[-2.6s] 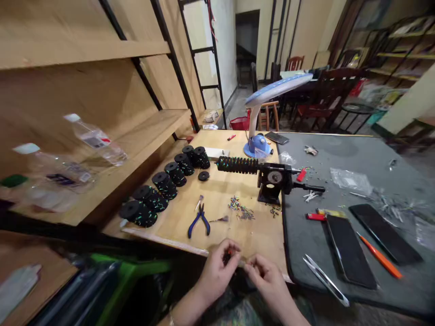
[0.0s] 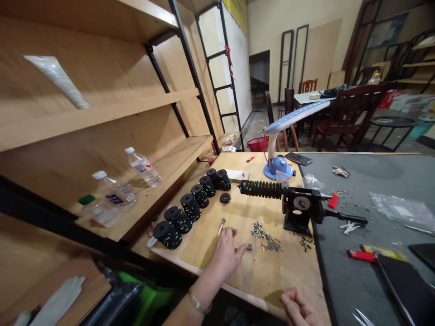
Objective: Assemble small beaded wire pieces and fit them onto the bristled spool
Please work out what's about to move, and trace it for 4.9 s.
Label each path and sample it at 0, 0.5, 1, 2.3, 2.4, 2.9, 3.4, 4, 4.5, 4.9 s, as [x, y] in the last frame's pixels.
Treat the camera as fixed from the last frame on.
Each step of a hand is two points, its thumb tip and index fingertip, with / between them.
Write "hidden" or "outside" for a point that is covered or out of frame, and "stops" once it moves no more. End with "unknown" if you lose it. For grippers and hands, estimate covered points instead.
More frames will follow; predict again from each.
gray wire bundle with white stem: [222, 225] [224, 221] [230, 242] [269, 309] [270, 310] [265, 302] [263, 302] [263, 303] [265, 310] [267, 311]
left hand: [244, 244]/[237, 234] [223, 224]/[224, 217] [235, 244]/[233, 248] [283, 318]/[272, 324] [283, 318]/[273, 322] [277, 307]/[268, 314] [274, 307]/[266, 314] [274, 308]/[266, 315] [272, 313]/[267, 324] [275, 313]/[270, 325]

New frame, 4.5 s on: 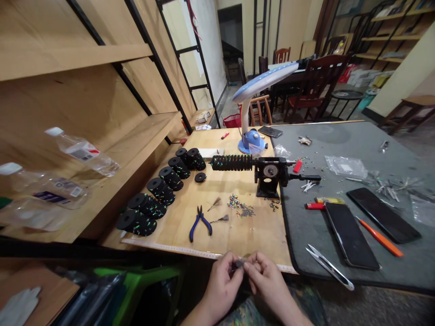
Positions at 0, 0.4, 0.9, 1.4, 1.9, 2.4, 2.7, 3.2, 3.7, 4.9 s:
gray wire bundle with white stem: [239, 264] [240, 264] [242, 265] [243, 264] [237, 261] [225, 242] [225, 251] [233, 255] [241, 253] hidden
left hand: [245, 264]/[241, 273] [247, 264]/[243, 273] [249, 267]/[247, 273] [248, 267]/[249, 271] [247, 258]/[249, 260] [233, 235]/[235, 236] [238, 245]/[238, 250] [251, 251]/[246, 258] [253, 249]/[255, 256] [246, 206]/[251, 207]
right hand: [242, 260]/[247, 269] [249, 254]/[252, 264] [253, 253]/[256, 264] [255, 253]/[257, 263] [249, 257]/[250, 264] [255, 267]/[260, 274] [256, 259]/[260, 270] [254, 266]/[254, 274] [252, 251]/[249, 254] [287, 242]/[283, 253]

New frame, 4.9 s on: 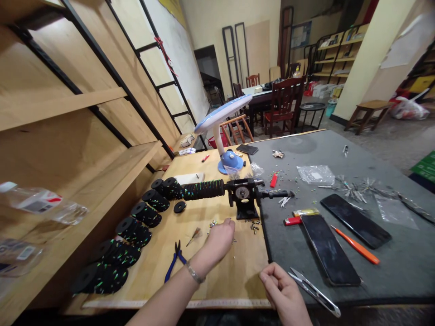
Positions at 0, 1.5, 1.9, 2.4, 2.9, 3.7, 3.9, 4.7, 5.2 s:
gray wire bundle with white stem: hidden [204, 292] [203, 292] [202, 293] [202, 294] [201, 293] [194, 287] [155, 309] [176, 313]
left hand: [226, 233]/[232, 232] [220, 281]/[222, 289] [217, 281]/[219, 289] [216, 281]/[219, 291] [218, 281]/[220, 284] [217, 280]/[217, 288] [208, 275]/[207, 286] [171, 294]/[173, 310] [192, 296]/[190, 313]
right hand: [262, 271]/[264, 283] [218, 287]/[223, 301] [213, 288]/[220, 302] [212, 289]/[219, 303] [215, 286]/[220, 297] [222, 288]/[223, 301] [220, 293]/[220, 304] [233, 251]/[219, 247] [194, 312]/[198, 319]

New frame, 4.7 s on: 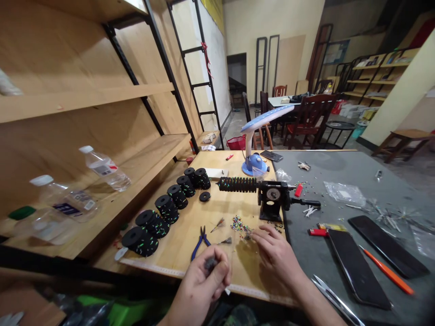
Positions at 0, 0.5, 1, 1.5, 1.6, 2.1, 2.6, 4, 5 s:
gray wire bundle with white stem: [214, 269] [221, 280] [235, 277] [241, 283] [241, 284] [240, 283] [235, 282] [238, 283] [236, 280]
left hand: [230, 260]/[225, 274] [235, 270]/[232, 284] [242, 276]/[237, 277] [249, 286]/[243, 291] [249, 288]/[243, 293] [251, 285]/[243, 294] [246, 282]/[237, 291] stops
right hand: [262, 245]/[249, 238] [235, 284]/[235, 293] [250, 275]/[251, 289] [249, 275]/[251, 289] [249, 275]/[250, 289] [247, 277]/[248, 291] [245, 282]/[248, 298] [247, 280]/[247, 294] [244, 282]/[249, 299]

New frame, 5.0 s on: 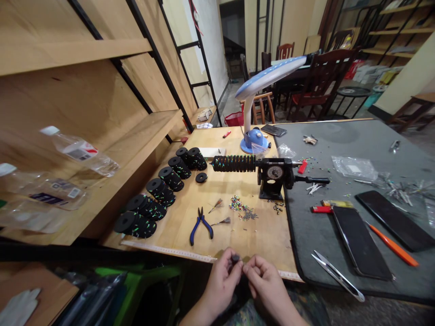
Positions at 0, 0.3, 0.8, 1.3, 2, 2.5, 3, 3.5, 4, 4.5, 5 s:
gray wire bundle with white stem: [235, 259] [235, 259] [236, 260] [239, 264] [241, 266] [232, 263] [229, 249] [226, 253] [233, 254] [229, 251] [225, 248]
left hand: [245, 260]/[239, 266] [245, 260]/[239, 267] [243, 262]/[239, 269] [243, 266]/[243, 274] [246, 267]/[243, 275] [245, 261]/[245, 266] [234, 236]/[236, 237] [240, 252]/[240, 254] [245, 249]/[248, 255] [221, 216]/[223, 216] [218, 204]/[217, 206]
right hand: [243, 262]/[248, 275] [243, 260]/[248, 275] [243, 259]/[248, 274] [244, 259]/[246, 267] [251, 253]/[251, 263] [247, 259]/[249, 267] [248, 266]/[252, 273] [251, 258]/[254, 267] [246, 253]/[243, 245] [245, 246]/[249, 253] [253, 242]/[252, 249]

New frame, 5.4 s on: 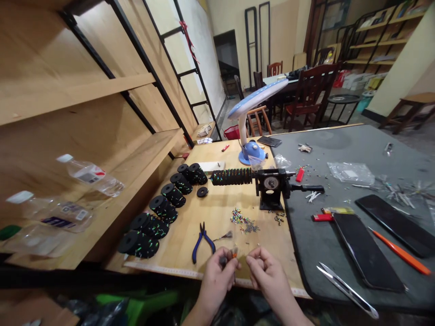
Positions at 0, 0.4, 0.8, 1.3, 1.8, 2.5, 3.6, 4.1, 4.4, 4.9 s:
gray wire bundle with white stem: [224, 262] [231, 270] [231, 266] [230, 264] [230, 264] [230, 266] [235, 269] [235, 266] [230, 253] hidden
brown wire bundle with orange stem: [233, 254] [241, 264] [241, 261] [237, 260] [237, 260] [237, 260] [241, 263] [241, 260] [237, 254] [220, 219]
left hand: [240, 255]/[233, 262] [247, 266]/[240, 272] [247, 264]/[241, 267] [246, 259]/[242, 266] [245, 261]/[243, 264] [243, 260]/[243, 263] [243, 268]/[247, 269] [247, 263]/[249, 260] [243, 261]/[240, 256] [219, 222]/[218, 223]
right hand: [247, 255]/[250, 264] [244, 259]/[246, 269] [247, 257]/[248, 266] [249, 261]/[251, 273] [244, 262]/[249, 276] [243, 260]/[249, 274] [254, 252]/[258, 266] [249, 259]/[253, 269] [250, 266]/[255, 274] [257, 258]/[262, 267]

